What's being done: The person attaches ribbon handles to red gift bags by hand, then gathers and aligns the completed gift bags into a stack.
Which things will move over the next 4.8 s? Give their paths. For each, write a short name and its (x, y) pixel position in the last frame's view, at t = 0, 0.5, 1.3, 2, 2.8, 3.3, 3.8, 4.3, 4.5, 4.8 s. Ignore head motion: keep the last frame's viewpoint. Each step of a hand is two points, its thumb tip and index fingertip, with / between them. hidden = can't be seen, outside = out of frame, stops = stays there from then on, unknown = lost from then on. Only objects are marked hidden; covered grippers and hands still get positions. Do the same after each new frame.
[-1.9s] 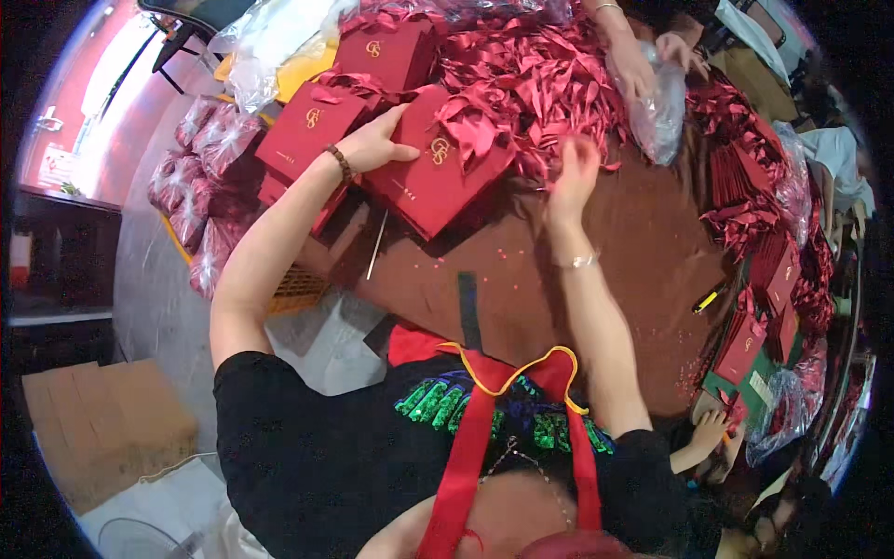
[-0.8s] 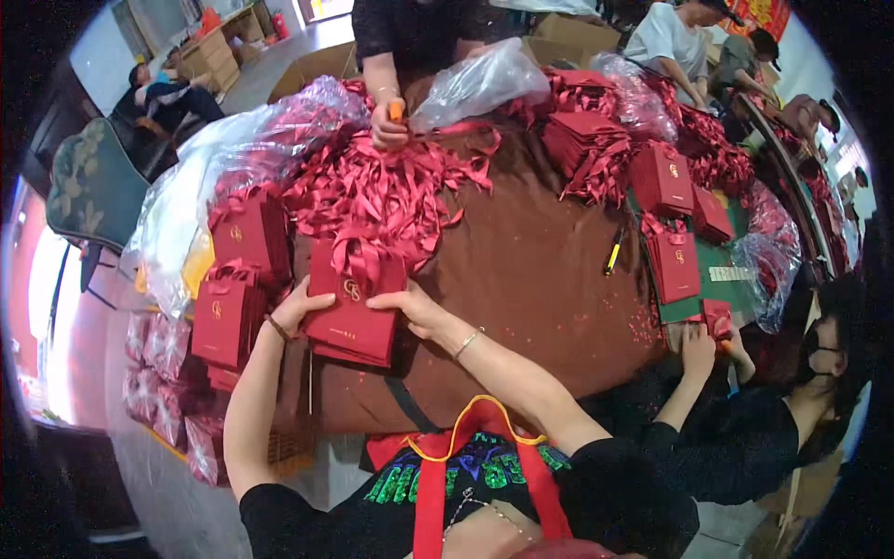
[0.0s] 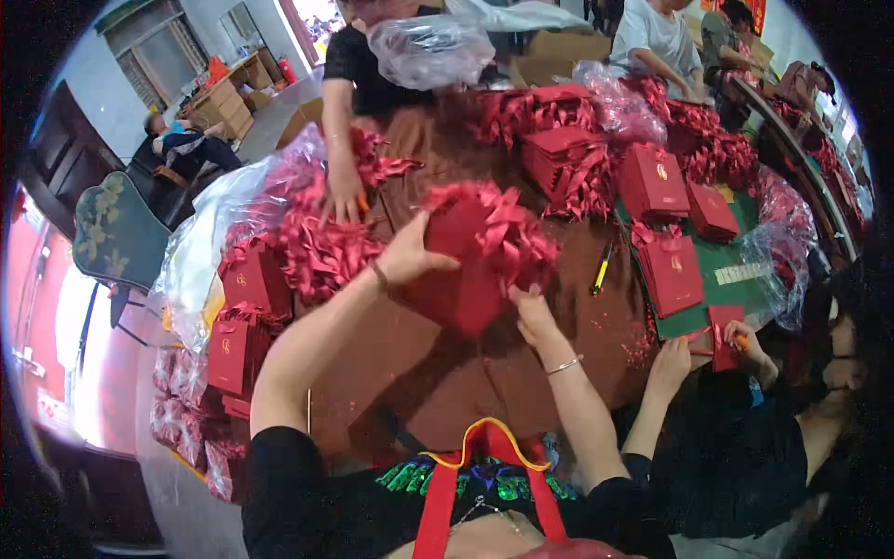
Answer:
stack of red gift bags with ribbon handles: (472, 263) (488, 256) (464, 262) (471, 263) (492, 254) (487, 251) (485, 250) (484, 246) (490, 251) (480, 250)
left hand: (460, 263)/(443, 210) (465, 272)/(478, 218) (457, 300)/(409, 225) (457, 277)/(420, 216) (475, 265)/(458, 232) (473, 266)/(455, 228) (467, 267)/(452, 230) (462, 260)/(448, 224) (465, 258)/(451, 223) (467, 270)/(442, 216)
right hand: (504, 285)/(513, 262) (475, 277)/(484, 219) (482, 266)/(489, 219) (521, 225)/(517, 213) (565, 193)/(564, 187) (532, 222)/(530, 210) (528, 251)/(527, 241) (650, 216)/(675, 214) (670, 172)/(667, 149) (521, 223)/(521, 201)

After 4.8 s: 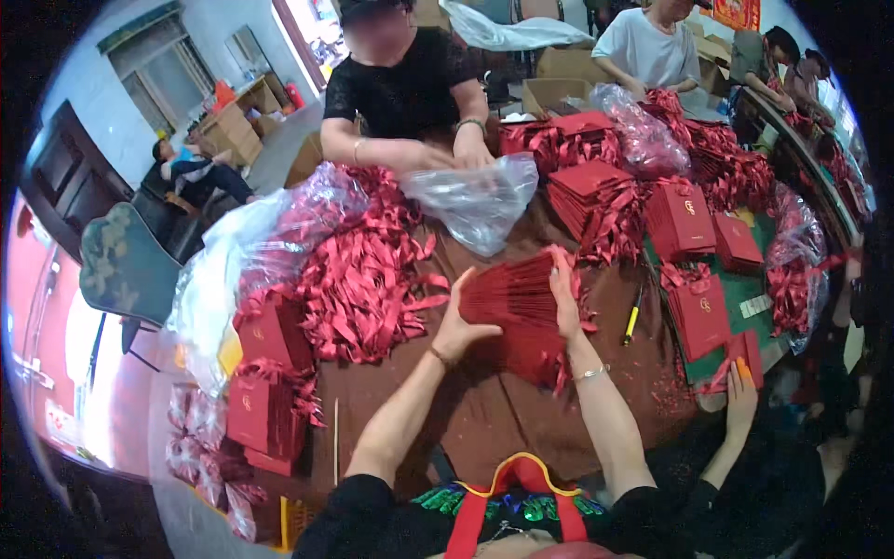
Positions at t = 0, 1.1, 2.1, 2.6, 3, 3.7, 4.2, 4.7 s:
stack of red gift bags with ribbon handles: (514, 307) (518, 306) (532, 302) (531, 315) (518, 310) stops
left hand: (501, 329)/(473, 270) (508, 325)/(488, 282) (517, 318)/(530, 250) (519, 325)/(531, 264) (503, 319)/(506, 274) (505, 315)/(504, 270) (498, 318)/(507, 264) (499, 313)/(507, 258)
right hand: (556, 280)/(555, 254) (531, 334)/(555, 269) (537, 326)/(545, 269) (549, 265)/(541, 249) (549, 330)/(550, 298) (539, 327)/(547, 299) (544, 322)/(540, 301) (644, 299)/(624, 288)

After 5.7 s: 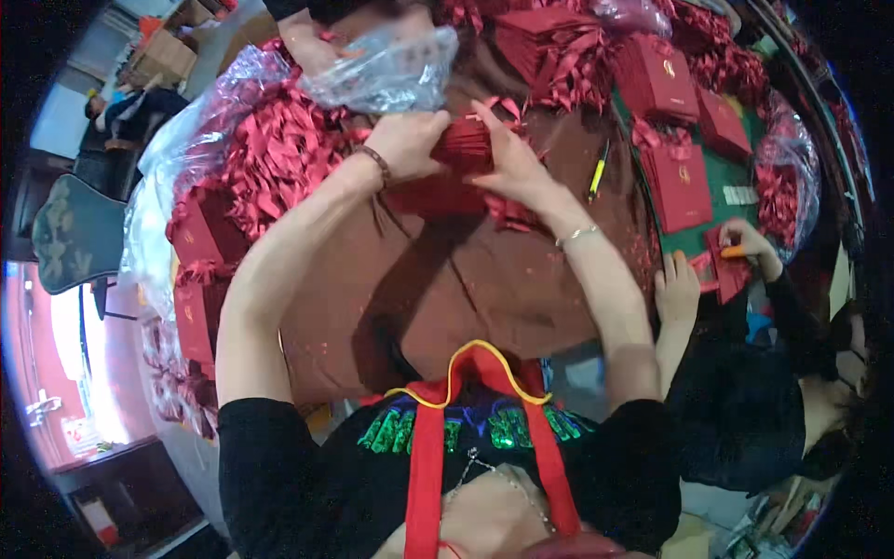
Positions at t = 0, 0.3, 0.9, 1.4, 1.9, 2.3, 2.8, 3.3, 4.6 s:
stack of red gift bags with ribbon handles: (454, 161) (456, 176) (467, 110) (505, 144) (502, 179) (502, 174) (508, 176) (503, 177) (479, 170)
left hand: (444, 164)/(436, 128) (442, 178)/(442, 143) (439, 122)/(425, 76) (457, 171)/(447, 121) (474, 207)/(454, 136) (434, 122)/(459, 133) (445, 130)/(450, 116) (449, 129)/(460, 112) (447, 203)/(408, 125)
right hand: (468, 180)/(477, 102) (478, 190)/(478, 107) (553, 139)/(569, 128) (553, 163)/(523, 142) (553, 172)/(533, 155) (540, 175)/(525, 146) (550, 174)/(527, 150) (542, 180)/(513, 164) (517, 182)/(513, 149)

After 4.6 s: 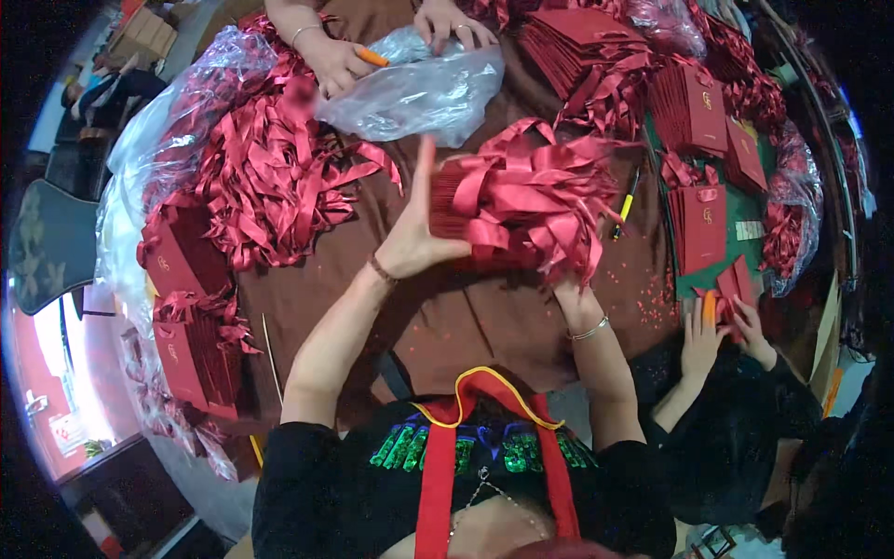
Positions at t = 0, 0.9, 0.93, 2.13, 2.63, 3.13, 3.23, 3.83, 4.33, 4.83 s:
stack of red gift bags with ribbon handles: (514, 205) (529, 221) (523, 218) (515, 209) (499, 212) (511, 191) (517, 207) (509, 217) (504, 228) (513, 236)
left hand: (477, 246)/(429, 138) (492, 230)/(489, 169) (489, 232)/(483, 171) (436, 152)/(473, 156) (440, 167)/(474, 164) (439, 151)/(468, 155) (443, 151)/(471, 157) (487, 236)/(470, 149) (468, 201)/(470, 167) (454, 245)/(461, 178)
right hand: (556, 224)/(550, 179) (554, 226)/(560, 177) (537, 227)/(542, 178) (588, 191)/(573, 162) (468, 224)/(498, 160) (629, 219)/(644, 191) (605, 197)/(605, 176) (581, 175)/(581, 161) (575, 225)/(580, 196) (573, 212)/(578, 194)

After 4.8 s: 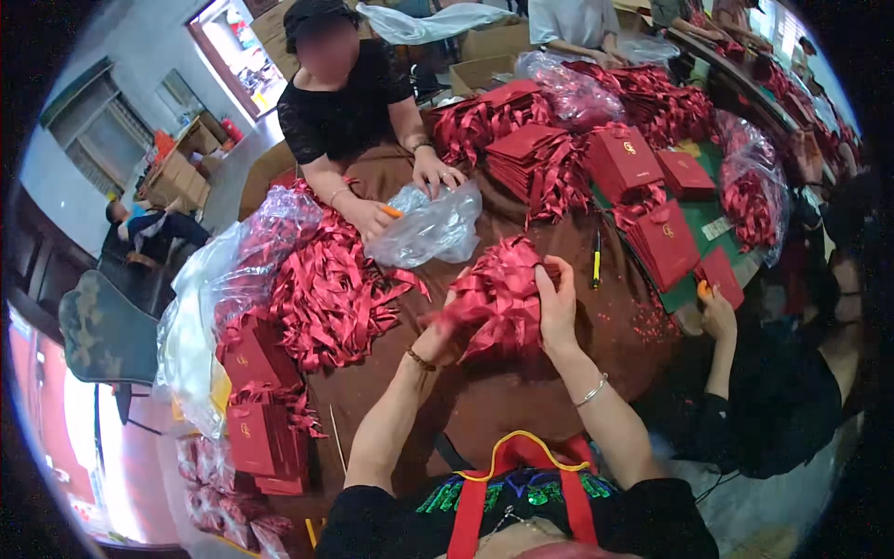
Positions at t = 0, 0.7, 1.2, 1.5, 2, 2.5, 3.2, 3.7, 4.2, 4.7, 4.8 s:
stack of red gift bags with ribbon handles: (500, 300) (501, 297) (500, 304) (506, 306) (505, 310) (504, 313) (493, 317) (485, 318) (502, 317) stops
left hand: (458, 310)/(458, 274) (456, 296)/(453, 278) (453, 288)/(460, 288) (442, 276)/(452, 277) (444, 275)/(454, 276) (443, 275)/(454, 278) (407, 311)/(434, 286) (458, 350)/(458, 314) (477, 343)/(477, 318) (450, 309)/(471, 300) (449, 307)/(467, 305)
right hand: (536, 270)/(539, 259) (536, 273)/(534, 261) (542, 262)/(526, 273) (558, 290)/(539, 264) (521, 352)/(553, 267) (531, 371)/(544, 282) (517, 330)/(518, 289) (525, 329)/(520, 289) (525, 328)/(527, 293) (535, 315)/(539, 294) (540, 311)/(539, 298)

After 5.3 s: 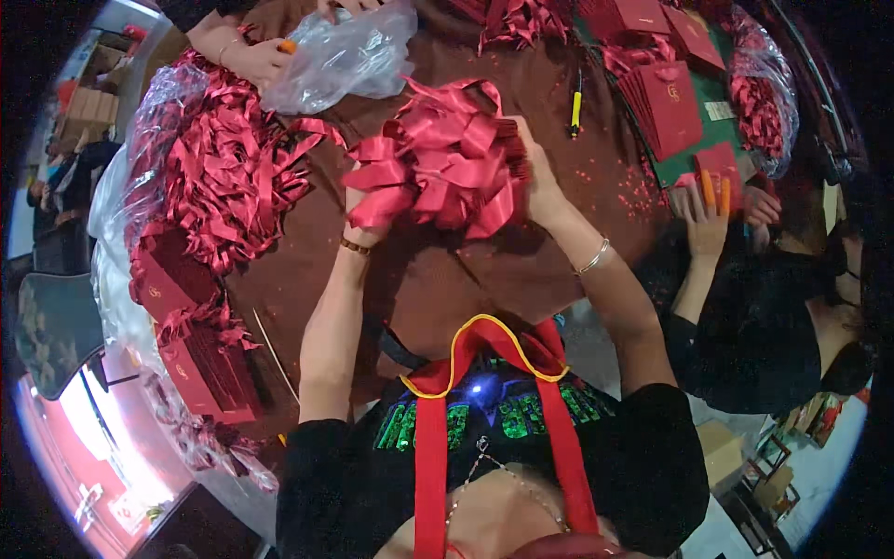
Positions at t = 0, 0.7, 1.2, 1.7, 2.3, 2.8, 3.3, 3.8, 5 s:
stack of red gift bags with ribbon handles: (450, 161) (437, 166) (439, 161) (431, 146) (444, 145) (416, 140) (440, 120) (444, 164) (477, 145)
left hand: (409, 180)/(390, 147) (408, 180)/(397, 138) (366, 143)/(397, 126) (395, 174)/(397, 148) (406, 181)/(408, 164) (388, 162)/(383, 138) (410, 159)/(415, 138) (439, 166)/(430, 126) (445, 149)/(449, 123)
right hand: (486, 172)/(481, 126) (507, 158)/(476, 104) (505, 146)/(479, 110) (496, 131)/(474, 96) (480, 161)/(489, 103) (477, 104)/(454, 91) (502, 95)/(477, 99) (479, 160)/(467, 154) (484, 172)/(486, 92)

